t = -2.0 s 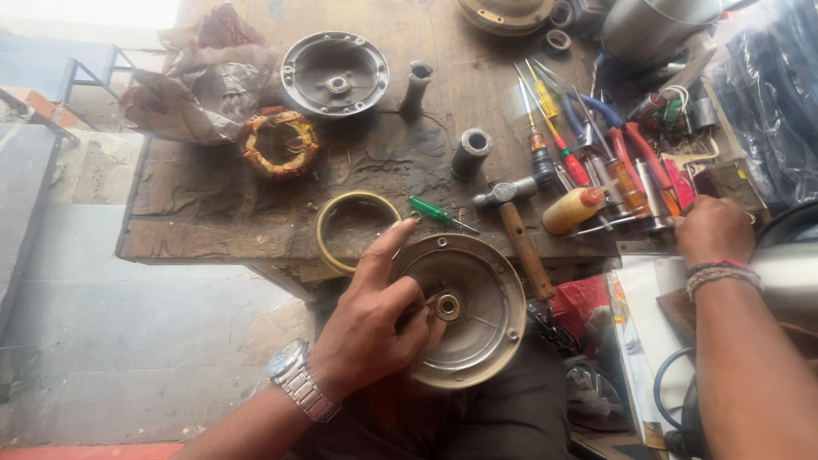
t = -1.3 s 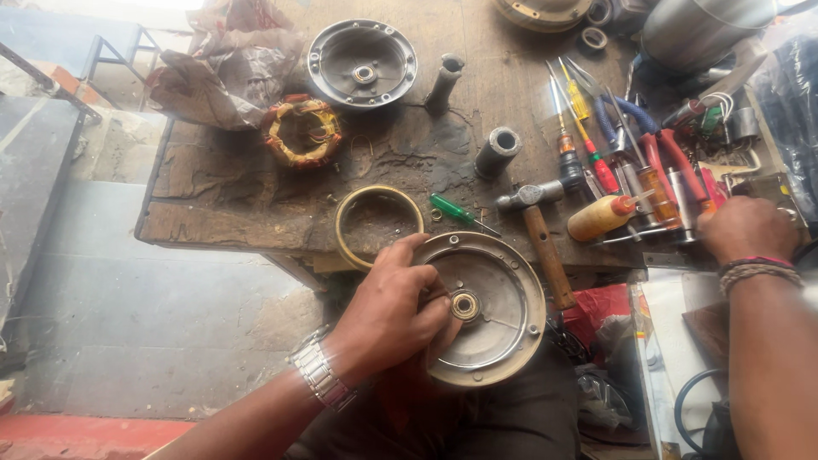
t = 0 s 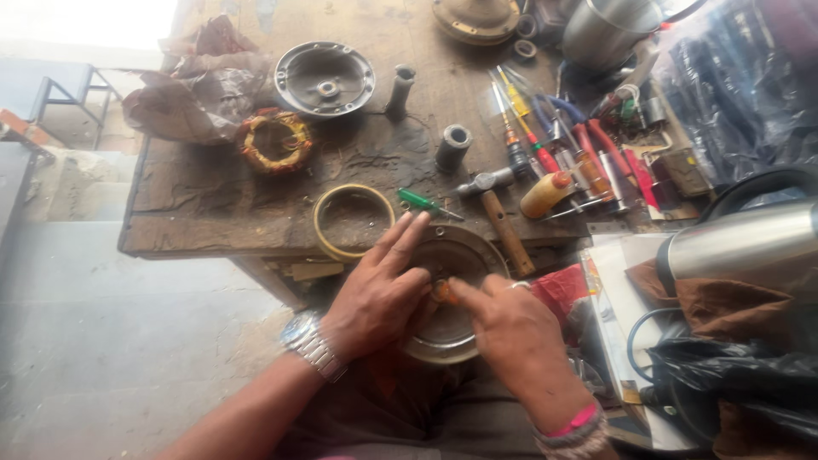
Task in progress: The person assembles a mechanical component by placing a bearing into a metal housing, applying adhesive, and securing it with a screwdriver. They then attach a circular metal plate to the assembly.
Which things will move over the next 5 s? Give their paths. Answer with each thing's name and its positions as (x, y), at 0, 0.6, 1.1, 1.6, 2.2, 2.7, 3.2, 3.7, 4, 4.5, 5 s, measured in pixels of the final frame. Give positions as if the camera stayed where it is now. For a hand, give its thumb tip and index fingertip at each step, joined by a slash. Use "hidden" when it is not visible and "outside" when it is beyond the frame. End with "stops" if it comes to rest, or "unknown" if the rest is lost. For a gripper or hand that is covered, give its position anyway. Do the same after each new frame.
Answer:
round metal motor end cover with brass-coloured rim: (442, 293) (440, 288) (439, 290) (439, 294) (440, 302) (440, 310) (444, 308) (447, 308) (451, 309) (472, 252) (429, 201)
small orange-handled blade: (444, 293) (447, 290) (446, 291) (449, 291) (440, 298) (441, 308) (473, 304) (674, 192) hidden hidden hidden
brown cloth rag: (383, 371) hidden hidden hidden (377, 367) (382, 368) (377, 365) (395, 333) (383, 303) (405, 311) (458, 295)
left hand: (431, 297)/(416, 288) (430, 307)/(408, 294) (425, 310)/(400, 294) (412, 304)/(401, 297) (411, 308)/(399, 300) (418, 313)/(407, 304) (404, 318)/(391, 306) (416, 319)/(422, 242) (380, 338)/(395, 226) (351, 318)/(377, 299) (389, 315)/(389, 288)
right hand: (478, 309)/(458, 286) (472, 300)/(453, 281) (475, 303)/(453, 280) (480, 305)/(456, 282) (486, 309)/(451, 290) (479, 316)/(450, 303) (507, 308)/(479, 296) (676, 208)/(683, 194) (608, 232)/(606, 221) (509, 272)/(508, 257) (501, 256)/(514, 215)

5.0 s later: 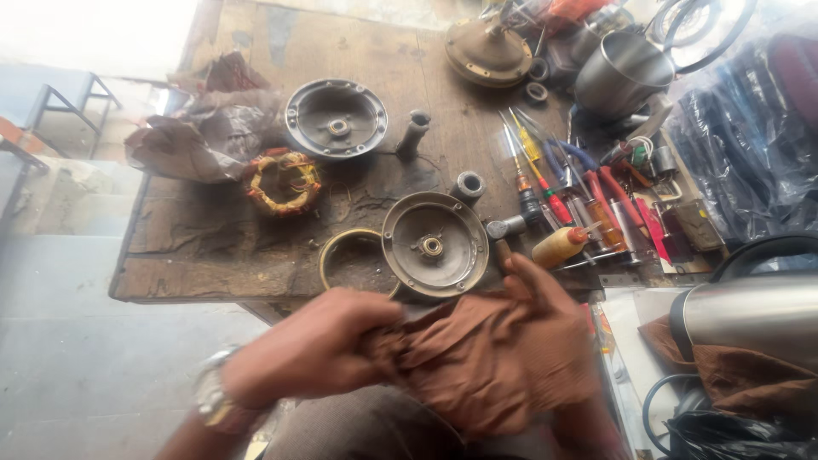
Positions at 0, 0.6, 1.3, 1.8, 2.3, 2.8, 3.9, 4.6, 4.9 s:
brown cloth rag: (467, 358) (687, 254) (701, 235) stops
yellowish squeeze bottle with red cap: (560, 247) (560, 247) (562, 243) (517, 268) (497, 263) (491, 263) (486, 258) (473, 267) (468, 264)
left hand: (393, 377)/(394, 346) (416, 274)/(410, 233) (437, 277)/(430, 242) (435, 279)/(433, 243) (435, 280)/(430, 243) (435, 280)/(430, 243) (434, 281)/(428, 245) (435, 283)/(423, 232) (436, 284)/(421, 230)
right hand: (507, 305)/(520, 261) (696, 285)/(722, 239) (553, 237)/(575, 223) (497, 270)/(539, 242) (479, 267)/(521, 240) (473, 269)/(511, 239) (471, 262)/(507, 235) (458, 271)/(491, 243) (456, 268)/(487, 239)

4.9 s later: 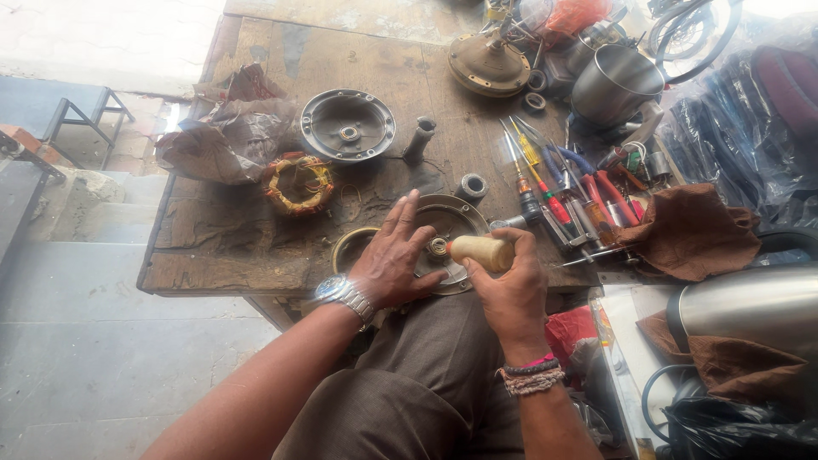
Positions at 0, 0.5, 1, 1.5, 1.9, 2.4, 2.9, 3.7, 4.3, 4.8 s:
round metal motor end cover with brass-coloured rim: (440, 244) (439, 245) (439, 243) (454, 240) (463, 243) (451, 234) (452, 235) (477, 223) (484, 220) (461, 240)
yellowish squeeze bottle with red cap: (481, 253) (485, 250) (495, 252) (596, 276) (557, 249) stops
left hand: (445, 278)/(431, 227) (445, 277)/(432, 228) (445, 277)/(436, 235) (445, 275)/(431, 229) (429, 245)/(439, 245) (430, 254)/(433, 258) (403, 258)/(441, 236) (476, 277)/(471, 224) (441, 243)/(472, 225) (428, 263)/(456, 264)
right hand: (466, 260)/(496, 233) (469, 254)/(499, 231) (483, 255)/(517, 234) (589, 290)/(620, 283) (553, 271)/(598, 255) (465, 256)/(470, 255) (470, 253)/(475, 238) (489, 261)/(506, 245) (469, 278)/(501, 237) (495, 274)/(470, 239)

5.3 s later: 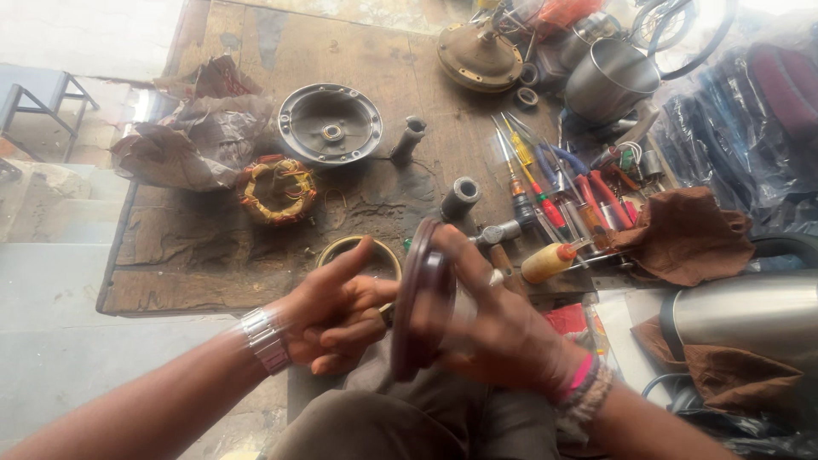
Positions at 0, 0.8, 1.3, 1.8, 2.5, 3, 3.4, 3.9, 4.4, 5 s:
round metal motor end cover with brass-coloured rim: (421, 300) (433, 296) (451, 272) (374, 262) (425, 252) stops
green-handled screwdriver: (408, 244) (408, 244) (430, 257) (444, 266) (514, 261) (484, 236) (445, 215) (438, 204) (438, 207) (428, 210)
red-handled pliers: (597, 195) (597, 195) (597, 195) (597, 195) (597, 195) (597, 195) (597, 195) (589, 186) (603, 181) (742, 160)
left hand: (363, 241)/(432, 299) (353, 237)/(435, 295) (440, 319)/(441, 272) (374, 317)/(366, 311) (359, 222)/(366, 193) (469, 271)/(479, 235) (452, 232)/(437, 224) (448, 222)/(432, 214) (445, 222)/(428, 217) (438, 226)/(422, 218)
right hand: (430, 346)/(453, 233) (465, 290)/(458, 263) (483, 258)/(444, 262) (446, 245)/(453, 226) (486, 257)/(510, 234) (474, 243)/(489, 219) (568, 268)/(573, 263) (589, 197)/(594, 189) (602, 195)/(612, 193) (795, 156)/(741, 155)

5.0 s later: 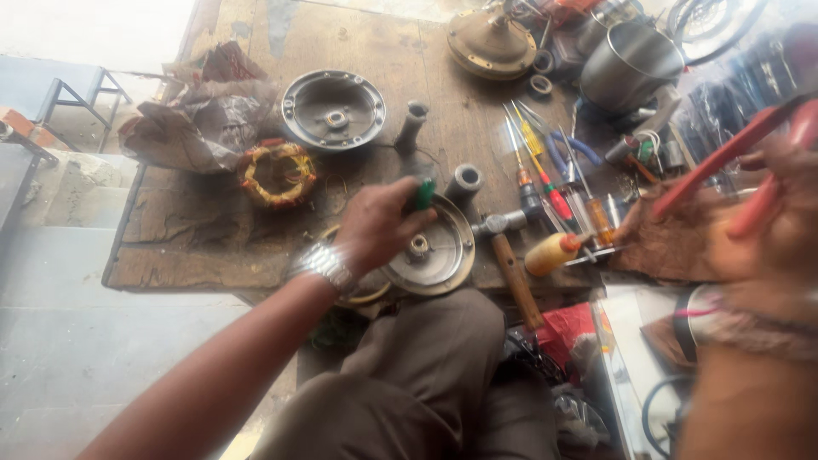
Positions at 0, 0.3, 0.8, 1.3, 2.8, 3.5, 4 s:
red-handled pliers: (760, 147) (511, 258) (492, 265) (484, 261) (464, 193) (455, 184) (463, 193)
left hand: (433, 214)/(418, 206) (434, 212)/(419, 196) (435, 211)/(412, 200) (432, 212)/(422, 201) (436, 214)/(431, 201) (437, 217)/(435, 202) (439, 219)/(437, 204)
right hand: outside/(760, 141) (511, 246)/(512, 220) (485, 270)/(475, 259) (476, 271)/(471, 257) (469, 216)/(462, 167) (470, 206)/(469, 155) (471, 212)/(471, 154)

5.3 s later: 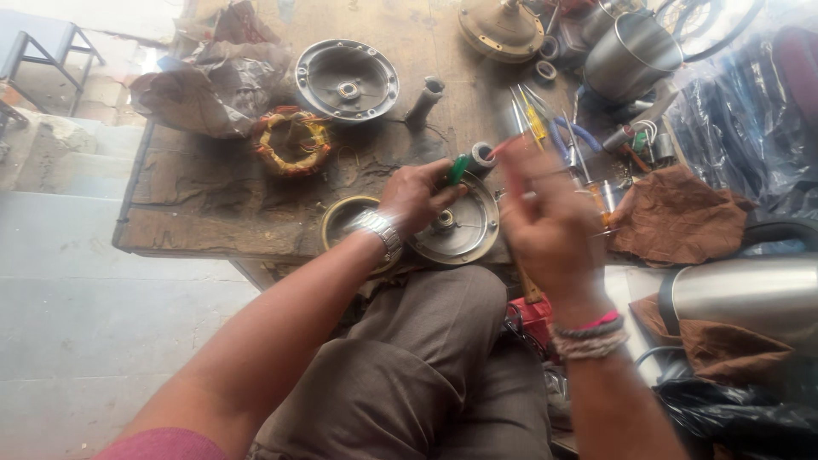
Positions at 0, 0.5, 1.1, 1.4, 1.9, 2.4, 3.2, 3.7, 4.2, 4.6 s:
round metal motor end cover with brass-coloured rim: (449, 217) (449, 217) (449, 217) (449, 217) (449, 217) (449, 217) (430, 204) stops
green-handled screwdriver: (456, 172) (453, 174) (447, 174) (450, 174) (459, 172) (449, 176) (424, 154) (431, 177) (437, 189) (446, 205)
red-handled pliers: (514, 160) (502, 153) (556, 156) (632, 230) stops
left hand: (462, 189)/(459, 177) (460, 191)/(463, 174) (458, 188)/(458, 177) (463, 189)/(456, 183) (465, 192)/(459, 181) (457, 193)/(453, 181) (440, 168)/(428, 164) (445, 190)/(431, 185) (447, 204)/(432, 199) (447, 218)/(443, 207)
right hand: (510, 192)/(514, 144) (493, 177)/(488, 132) (551, 200)/(560, 151) (618, 249)/(642, 216) (467, 291)/(456, 279) (405, 275)/(399, 263) (457, 241)/(485, 213) (452, 241)/(457, 220) (456, 249)/(452, 239) (439, 259)/(447, 253)

